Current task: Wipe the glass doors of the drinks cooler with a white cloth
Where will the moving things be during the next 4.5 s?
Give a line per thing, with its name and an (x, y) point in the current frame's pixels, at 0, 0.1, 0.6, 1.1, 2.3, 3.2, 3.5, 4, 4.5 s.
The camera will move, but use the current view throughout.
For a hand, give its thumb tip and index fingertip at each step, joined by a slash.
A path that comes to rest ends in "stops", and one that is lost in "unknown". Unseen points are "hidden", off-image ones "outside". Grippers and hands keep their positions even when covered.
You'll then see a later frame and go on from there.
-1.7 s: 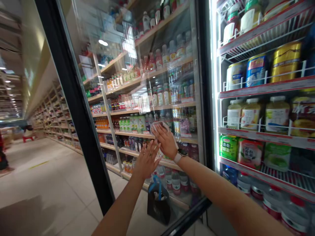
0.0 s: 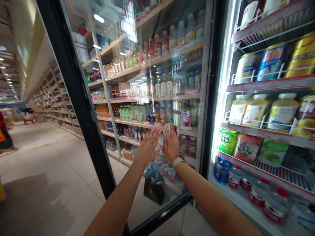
white cloth: (169, 130) (168, 140) (171, 122) (167, 152) (171, 134) (166, 147) (170, 136) (178, 143) (182, 124)
right hand: (165, 138)/(165, 127) (163, 149)/(164, 138) (168, 131)/(168, 119) (165, 160)/(163, 151) (163, 143)/(166, 131) (164, 156)/(161, 146) (167, 144)/(164, 134) (173, 152)/(175, 142) (178, 130)/(181, 120)

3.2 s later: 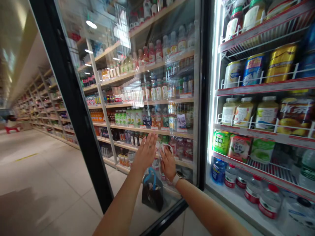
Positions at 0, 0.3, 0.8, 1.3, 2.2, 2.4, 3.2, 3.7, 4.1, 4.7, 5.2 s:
white cloth: (164, 151) (167, 140) (175, 146) (179, 128) (186, 130) (185, 146) (167, 147) (158, 131) (147, 163) (146, 121) (147, 170)
black-framed glass cooler door: (140, 104) (139, 104) (139, 104) (139, 104) (137, 103) (137, 103) (138, 104) (141, 103) (144, 104) (146, 104) (150, 105)
right hand: (162, 159)/(159, 150) (165, 148)/(161, 138) (171, 155)/(172, 145) (175, 134)/(177, 123) (182, 135)/(184, 125) (181, 152)/(183, 143) (163, 157)/(157, 148) (156, 140)/(150, 130) (151, 169)/(140, 165) (147, 132)/(138, 119) (148, 178)/(136, 177)

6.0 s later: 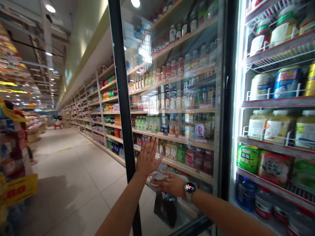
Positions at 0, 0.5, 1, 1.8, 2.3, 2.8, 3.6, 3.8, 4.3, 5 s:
white cloth: (160, 178) (167, 140) (172, 138) (179, 173) (180, 139) (182, 161) (189, 149) (188, 133) (179, 153) (179, 148)
left hand: (162, 155)/(157, 140) (164, 153)/(159, 137) (161, 150)/(160, 137) (176, 159)/(174, 145) (174, 158)/(172, 144) (175, 159)/(173, 144) (176, 159)/(174, 145) (176, 158)/(173, 144) (176, 159)/(174, 145) (174, 159)/(175, 146)
right hand: (163, 189)/(153, 189) (167, 149)/(160, 140) (172, 146)/(165, 136) (178, 180)/(170, 176) (179, 147)/(174, 138) (186, 165)/(174, 161) (189, 157)/(185, 147) (186, 140)/(185, 128) (179, 162)/(173, 153) (176, 159)/(179, 146)

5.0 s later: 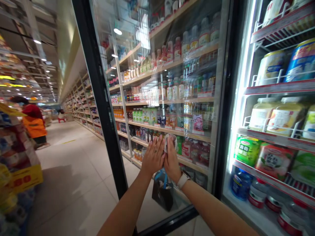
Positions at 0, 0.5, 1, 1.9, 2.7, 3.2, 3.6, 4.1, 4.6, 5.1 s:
white cloth: (170, 142) (165, 151) (155, 152) (144, 131) (147, 146) (147, 129) (149, 127) (147, 152) (146, 131) (141, 128)
black-framed glass cooler door: (163, 102) (162, 103) (157, 102) (158, 102) (159, 103) (162, 102) (161, 103) (159, 103) stops
left hand: (164, 154)/(165, 141) (168, 158)/(170, 145) (154, 150)/(163, 145) (150, 142)/(156, 129) (154, 150)/(158, 140) (155, 137)/(157, 125) (156, 133)/(157, 121) (153, 157)/(159, 148) (154, 137)/(157, 127) (149, 134)/(151, 123)
right hand: (166, 153)/(169, 140) (176, 138)/(170, 126) (162, 131)/(157, 121) (163, 132)/(157, 120) (163, 131)/(157, 120) (161, 138)/(160, 126) stops

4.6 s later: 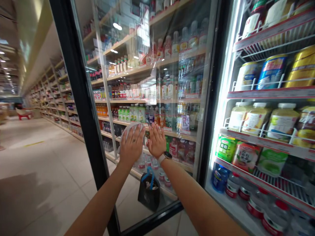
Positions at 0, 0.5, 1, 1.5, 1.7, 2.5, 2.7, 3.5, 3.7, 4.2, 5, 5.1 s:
white cloth: (133, 132) (127, 129) (120, 161) (110, 131) (120, 159) (136, 159) (136, 138) (135, 136) (135, 125) (136, 155) (143, 138) (147, 146)
black-framed glass cooler door: (146, 102) (145, 101) (153, 103) (153, 102) (154, 102) (150, 100) (151, 99) stops
left hand: (142, 139)/(145, 127) (136, 135)/(139, 123) (127, 163)/(127, 152) (124, 136)/(118, 122) (127, 162)/(128, 152) (142, 165)/(148, 155) (142, 145)/(146, 133) (141, 144)/(145, 132) (142, 131)/(145, 118) (142, 159)/(149, 149) (149, 144)/(155, 134) (152, 153)/(157, 144)
right hand: (148, 139)/(148, 127) (149, 140)/(149, 127) (150, 141)/(150, 128) (149, 141)/(150, 127) (149, 141)/(149, 128) (149, 141)/(150, 128) (149, 141)/(150, 128) (150, 140)/(150, 127) (150, 140)/(149, 128) (149, 141)/(148, 128) (161, 135)/(163, 124) (161, 136)/(162, 124)

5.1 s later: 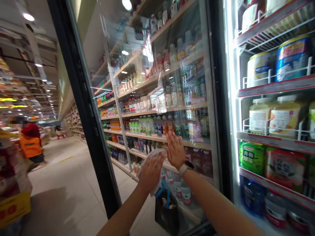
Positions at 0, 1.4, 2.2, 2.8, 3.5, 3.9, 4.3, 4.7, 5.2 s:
white cloth: (154, 159) (154, 139) (139, 131) (143, 160) (136, 175) (153, 131) (160, 158) (158, 120) (173, 152)
black-framed glass cooler door: (155, 111) (152, 112) (151, 112) (151, 112) (150, 112) (147, 113) (146, 112) (142, 111) (142, 113)
left hand: (160, 167)/(165, 156) (159, 143)/(163, 132) (145, 136)/(148, 122) (146, 165)/(154, 154) (141, 179)/(144, 167) (160, 136)/(164, 122) (165, 164)/(171, 153) (163, 126)/(166, 112) (176, 161)/(182, 150)
right hand: (168, 147)/(167, 135) (168, 148)/(166, 135) (169, 148)/(167, 135) (170, 149)/(169, 136) (170, 150)/(169, 137) (169, 149)/(168, 136) (171, 148)/(172, 135) (183, 146)/(185, 133) (182, 148)/(184, 135)

